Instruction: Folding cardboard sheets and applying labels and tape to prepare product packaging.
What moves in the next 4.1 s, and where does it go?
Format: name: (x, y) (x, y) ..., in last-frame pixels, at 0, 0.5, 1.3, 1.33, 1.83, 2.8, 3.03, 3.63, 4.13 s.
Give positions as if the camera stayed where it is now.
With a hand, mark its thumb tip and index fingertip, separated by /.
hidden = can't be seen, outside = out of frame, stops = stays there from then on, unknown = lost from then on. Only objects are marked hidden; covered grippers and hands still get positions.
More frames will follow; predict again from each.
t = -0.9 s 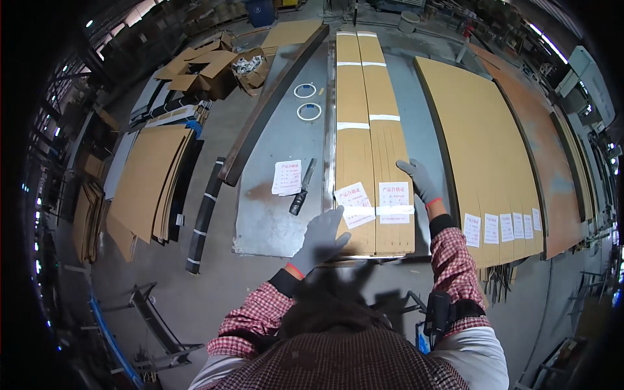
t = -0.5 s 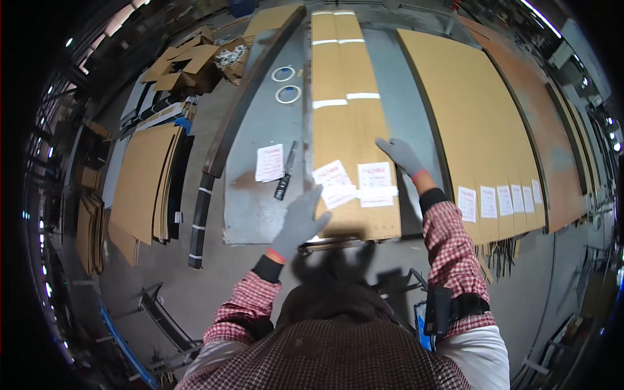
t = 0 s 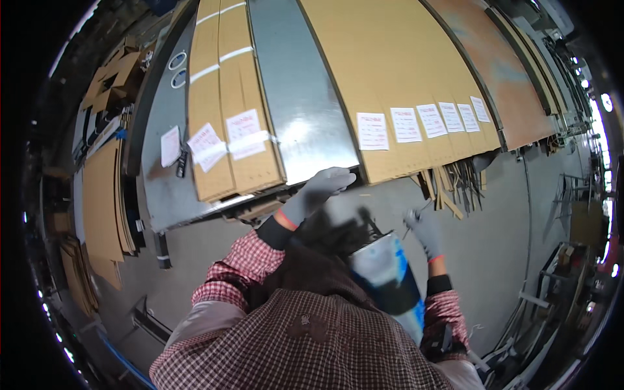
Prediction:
long stack of cardboard strips with label: (344, 63) (338, 84) (367, 138) (368, 136) (372, 148) (364, 134) (369, 135) (375, 161) (383, 181)
roll of white tape: hidden hidden hidden hidden (420, 213) (418, 219) (414, 215) (418, 231) (423, 215)
left hand: (347, 174)/(348, 179) (370, 166)/(371, 163) (395, 255)/(387, 241) (390, 255)/(382, 240) (362, 229)/(357, 213) (403, 224)/(400, 218) (406, 225)/(404, 202) (382, 233)/(372, 209) (371, 241)/(366, 223)
right hand: (402, 215)/(404, 217) (415, 193)/(412, 195) (422, 241)/(416, 230) (423, 237)/(417, 224) (420, 216)/(416, 209) (421, 229)/(421, 213) (414, 207)/(415, 204) (418, 235)/(418, 234) (421, 219)/(417, 215)

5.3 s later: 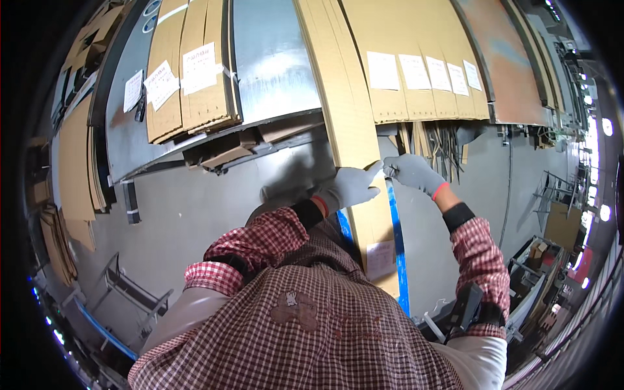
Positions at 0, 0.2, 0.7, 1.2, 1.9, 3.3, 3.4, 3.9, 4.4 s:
long stack of cardboard strips with label: (351, 132) (351, 136) (357, 152) (361, 167) (360, 173) (372, 220) (374, 225) (375, 228) (380, 238)
roll of white tape: (389, 171) (386, 170) (377, 180) (364, 195) hidden (407, 159) (407, 160) (404, 171) (340, 193)
left hand: (374, 191)/(380, 165) (376, 189)/(380, 170) (350, 173)/(329, 155) (358, 203)/(349, 165) (324, 173)/(334, 171) (363, 201)/(346, 177) (361, 192)/(343, 166) (329, 201)/(326, 178) (345, 192)/(348, 188)
right hand: (388, 173)/(392, 170) (384, 166)/(384, 165) (388, 189)/(386, 185) (375, 207)/(358, 193) (348, 198)/(380, 163) (390, 180)/(391, 177) (390, 173)/(390, 170) (395, 176)/(388, 172) (362, 189)/(383, 159)

